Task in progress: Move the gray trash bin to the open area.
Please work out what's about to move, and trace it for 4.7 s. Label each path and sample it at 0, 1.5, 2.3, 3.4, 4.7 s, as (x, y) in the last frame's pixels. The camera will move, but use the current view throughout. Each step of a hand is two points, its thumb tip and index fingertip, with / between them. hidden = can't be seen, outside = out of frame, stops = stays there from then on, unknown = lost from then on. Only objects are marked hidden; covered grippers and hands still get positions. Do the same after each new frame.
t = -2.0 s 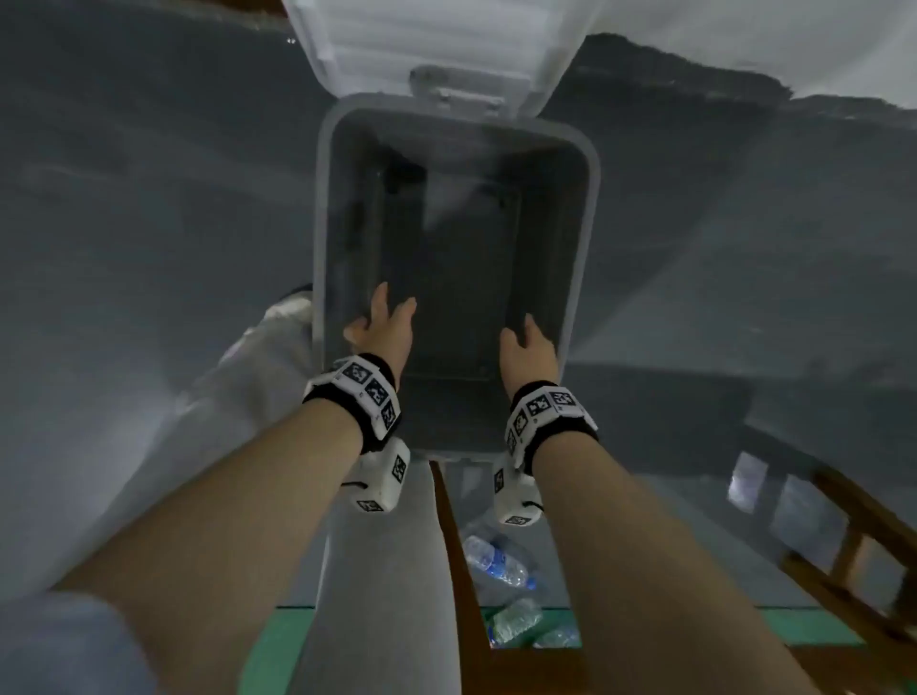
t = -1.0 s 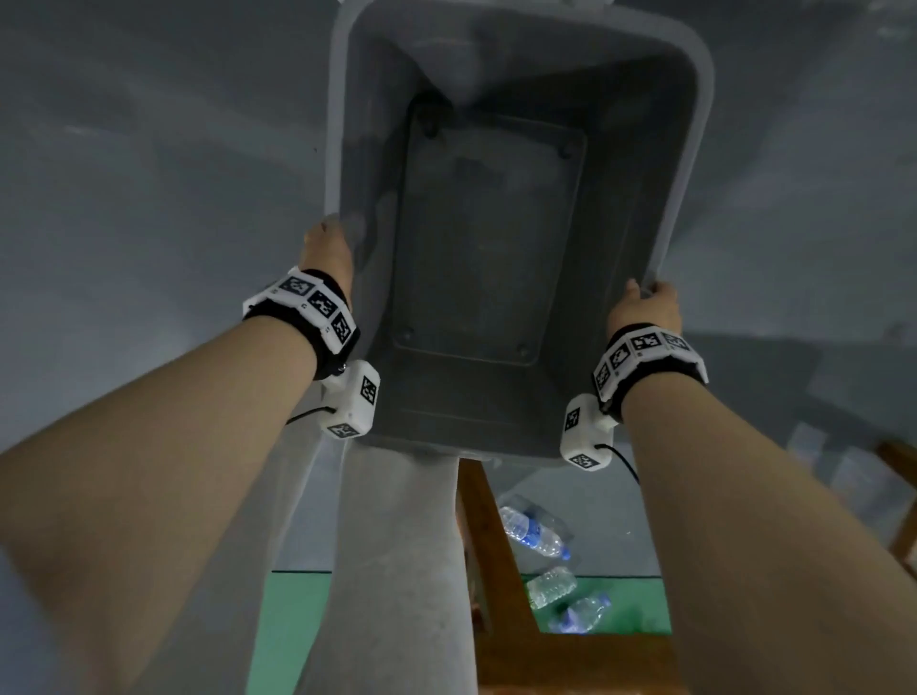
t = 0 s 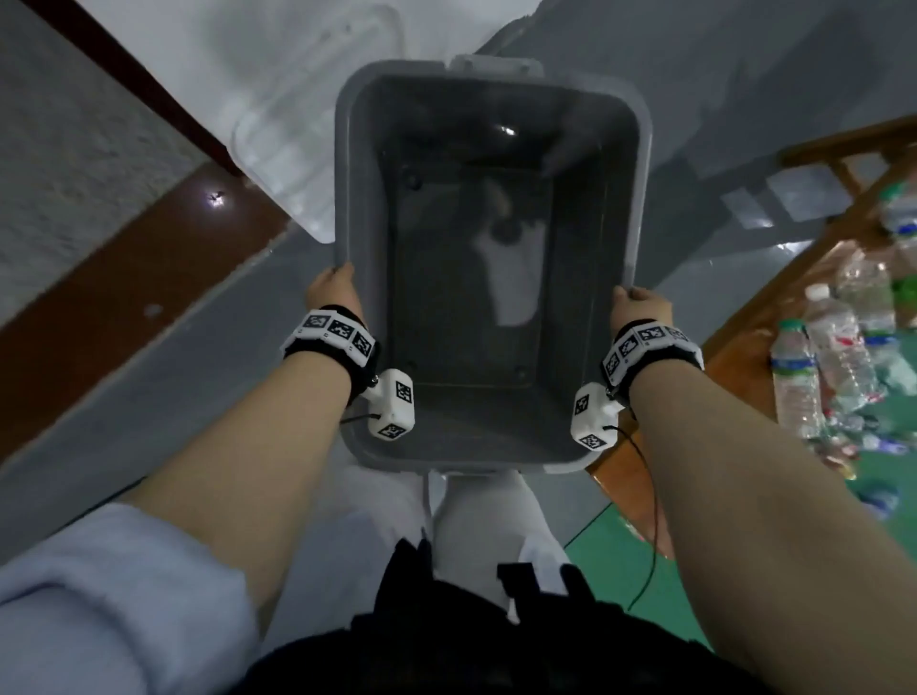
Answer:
gray plastic bin: (484, 269) (446, 599) outside outside (876, 644)
left hand: (350, 262)/(354, 266) (318, 665)/(314, 629) outside outside outside
right hand: (621, 287)/(626, 289) outside outside outside outside

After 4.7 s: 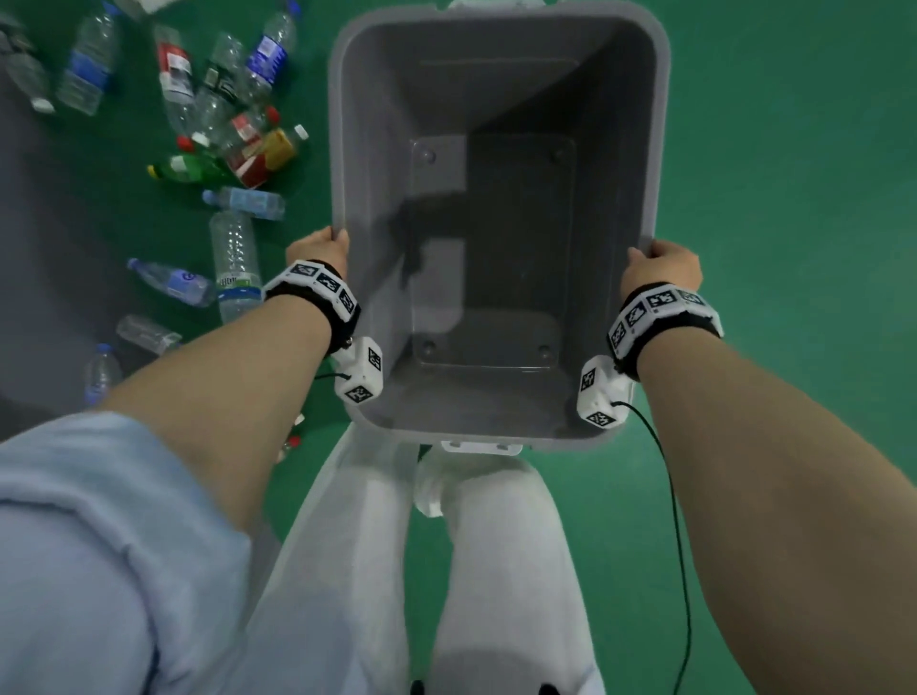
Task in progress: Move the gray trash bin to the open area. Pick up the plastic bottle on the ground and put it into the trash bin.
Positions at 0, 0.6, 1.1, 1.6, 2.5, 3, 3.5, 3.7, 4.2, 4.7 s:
gray plastic bin: (494, 236) (481, 213) (453, 207) (441, 211) stops
large clear bottle with green and blue label: (235, 265) (235, 265) (235, 265) (235, 265) (235, 265) (235, 265) (224, 253) (222, 235) (399, 191) (467, 212)
small green bottle with yellow cap: (356, 292) (356, 292) (356, 292) (356, 292) (356, 292) (342, 279) (313, 261) (310, 252) (430, 259) (490, 272)
left hand: (344, 232)/(343, 236) (379, 217)/(370, 225) (347, 211)/(341, 219) (297, 262)/(306, 262) (265, 289)/(264, 287) (255, 295)/(212, 288) (251, 279)/(213, 275) (252, 267)/(201, 252) (405, 244)/(360, 200) (468, 247)/(439, 209)
right hand: (632, 250)/(641, 245) (572, 210)/(574, 215) (541, 202)/(542, 203) (428, 229)/(432, 212) (321, 289)/(339, 274) (331, 295)/(359, 285) (296, 274)/(331, 269) (291, 261)/(334, 257) (412, 249)/(442, 269) (477, 251)/(487, 283)

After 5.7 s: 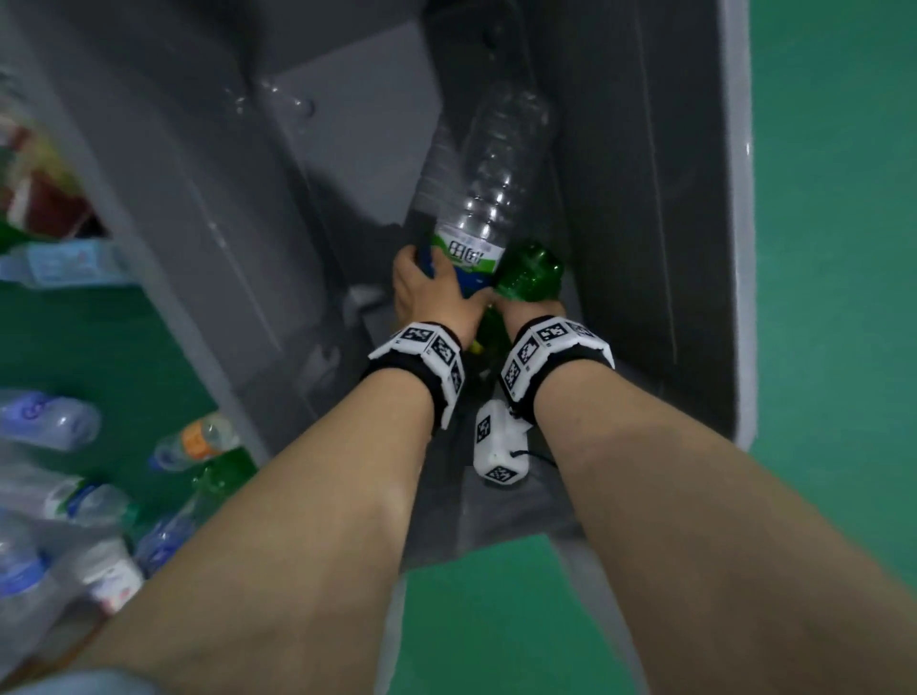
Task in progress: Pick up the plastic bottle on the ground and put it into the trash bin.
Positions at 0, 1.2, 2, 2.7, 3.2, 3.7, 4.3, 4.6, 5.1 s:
large clear bottle with green and blue label: (483, 215) (456, 219) stops
small green bottle with yellow cap: (521, 284) (501, 321) stops
green soda bottle with yellow cap: (225, 476) (225, 476) (225, 476) (189, 510) (58, 561) (298, 385) (385, 259) (385, 250) (390, 251)
small clear bottle with orange label: (196, 441) (196, 441) (198, 445) (166, 468) (116, 526) (449, 364) (534, 262) (531, 229) (512, 216)
left hand: (492, 283)/(433, 246) (145, 580)/(171, 568) (263, 509)/(226, 501) (180, 518)/(163, 503) (30, 590)/(14, 523) (321, 410)/(245, 324) (409, 279)/(344, 257) (409, 274)/(349, 251) (406, 273)/(364, 257)
right hand: (500, 292)/(511, 305) (153, 529)/(153, 521) (214, 465)/(196, 423) (165, 519)/(185, 452) (68, 613)/(155, 508) (394, 411)/(481, 383) (503, 268)/(539, 291) (496, 227)/(537, 255) (488, 220)/(532, 237)

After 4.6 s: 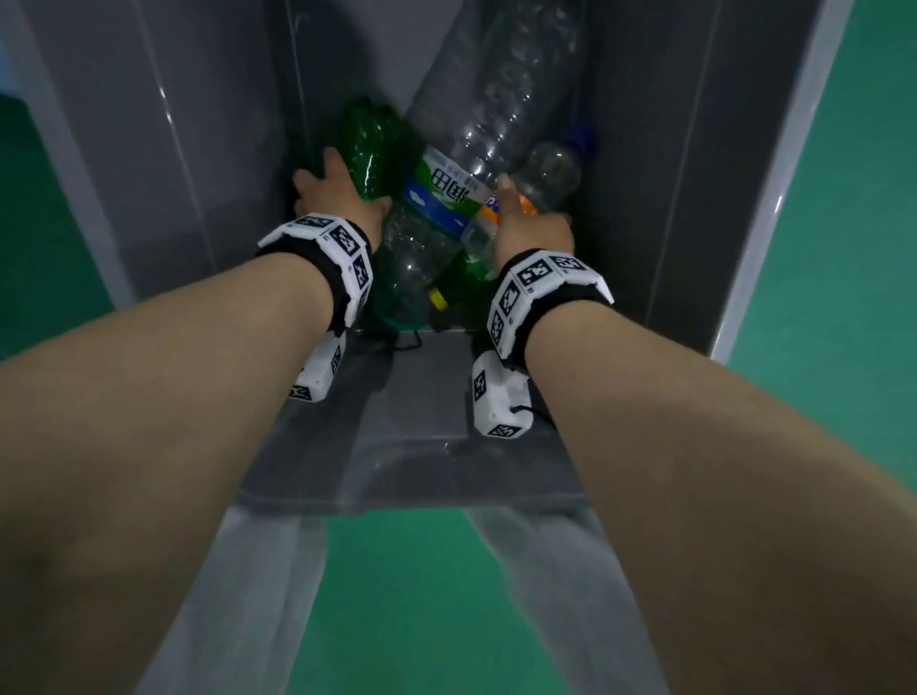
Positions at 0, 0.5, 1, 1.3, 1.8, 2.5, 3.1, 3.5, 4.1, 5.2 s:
green soda bottle with yellow cap: (368, 160) (374, 164) (353, 175) stops
small clear bottle with orange label: (533, 189) (516, 169) (521, 184) stops
clear bottle with red label and red cap: (132, 513) (132, 513) (132, 513) (132, 513) (132, 513) (132, 513) (126, 507) (104, 500) outside (342, 292)
clear bottle with white cap: (91, 428) (91, 428) (91, 428) (91, 428) (91, 428) (91, 428) (93, 441) (63, 448) outside (520, 340)
left hand: (388, 197)/(326, 150) (385, 196)/(343, 164) (360, 220)/(365, 220) (284, 255)/(311, 252) outside (36, 528)/(39, 547) (92, 499)/(142, 515) (85, 494)/(108, 516) outside (383, 341)/(316, 309)
right hand: (498, 172)/(530, 220) (490, 163)/(530, 201) (483, 208)/(502, 228) (387, 258)/(413, 269) (7, 344)/(42, 356) (1, 453)/(28, 442) (69, 459)/(134, 409) (39, 462)/(99, 420) outside (470, 328)/(583, 311)

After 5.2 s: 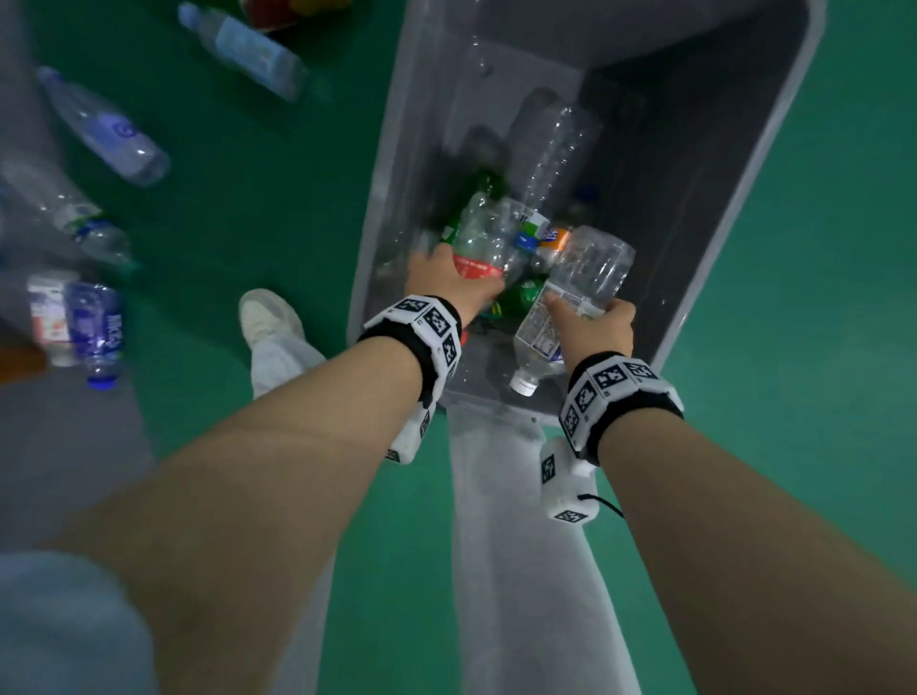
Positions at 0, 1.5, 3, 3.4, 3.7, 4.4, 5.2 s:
clear bottle with red label and red cap: (483, 255) (450, 258) hidden hidden hidden hidden hidden
clear bottle with white cap: (570, 304) (577, 275) stops
bottle with white illustrated label: (51, 312) (51, 312) (51, 312) (54, 302) (44, 319) (27, 282) (284, 241)
blue bottle with dark blue label: (95, 331) (95, 331) (95, 331) (99, 328) (92, 327) (116, 302) (382, 270)
left hand: (507, 282)/(461, 261) (461, 275)/(456, 279) (45, 323)/(15, 318) (65, 321)/(54, 321) (57, 319)/(65, 326) (55, 295)/(55, 292) (312, 245)/(279, 243)
right hand: (550, 289)/(602, 302) (497, 276)/(522, 274) (71, 323)/(142, 312) (58, 317)/(112, 311) (31, 314)/(106, 312) (85, 315)/(110, 295) (343, 244)/(396, 249)

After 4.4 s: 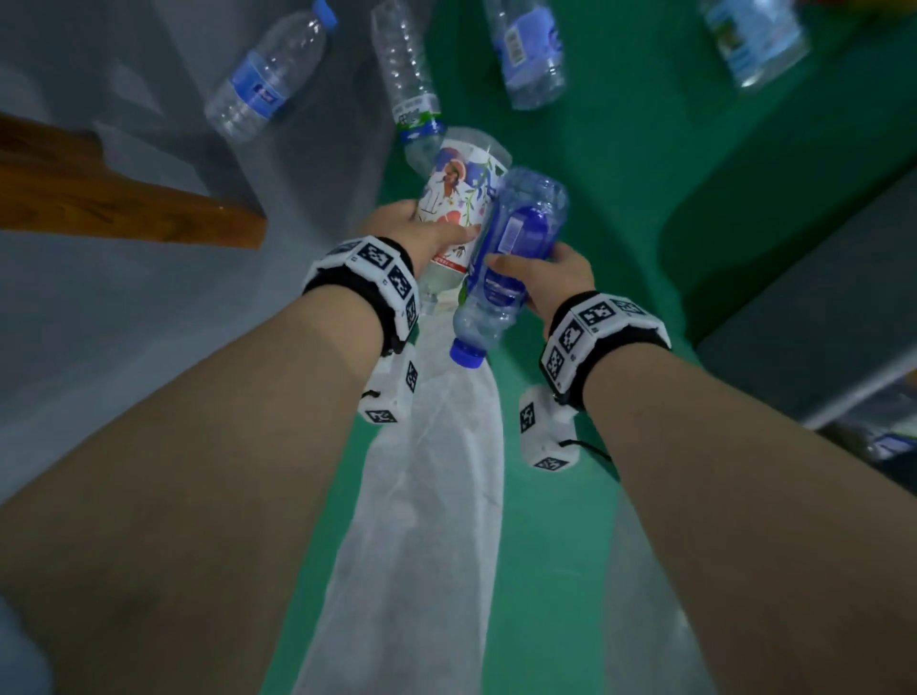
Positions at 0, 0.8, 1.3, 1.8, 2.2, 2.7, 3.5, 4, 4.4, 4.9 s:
bottle with white illustrated label: (458, 208) outside outside (883, 355) (882, 348) (878, 350) (878, 350) hidden hidden hidden
blue bottle with dark blue label: (509, 261) outside outside (893, 395) (890, 388) (885, 374) (885, 374) hidden hidden hidden
clear bottle with blue label and blue cap: (269, 75) (269, 75) (269, 75) (269, 75) (269, 75) (269, 75) (269, 75) (269, 75) (269, 75) (298, 76)
left hand: (483, 237)/(460, 225) outside outside (876, 387)/(826, 338) (873, 377)/(823, 359) (895, 412)/(860, 401) (669, 295)/(657, 293) (382, 156)/(378, 169) (290, 107)/(270, 100) (302, 124)/(260, 83)
right hand: (481, 266)/(503, 249) outside outside (899, 391)/(911, 403) (893, 381)/(906, 395) outside (772, 286)/(770, 273) (491, 171)/(502, 172) (405, 111)/(444, 109) (383, 139)/(430, 137)

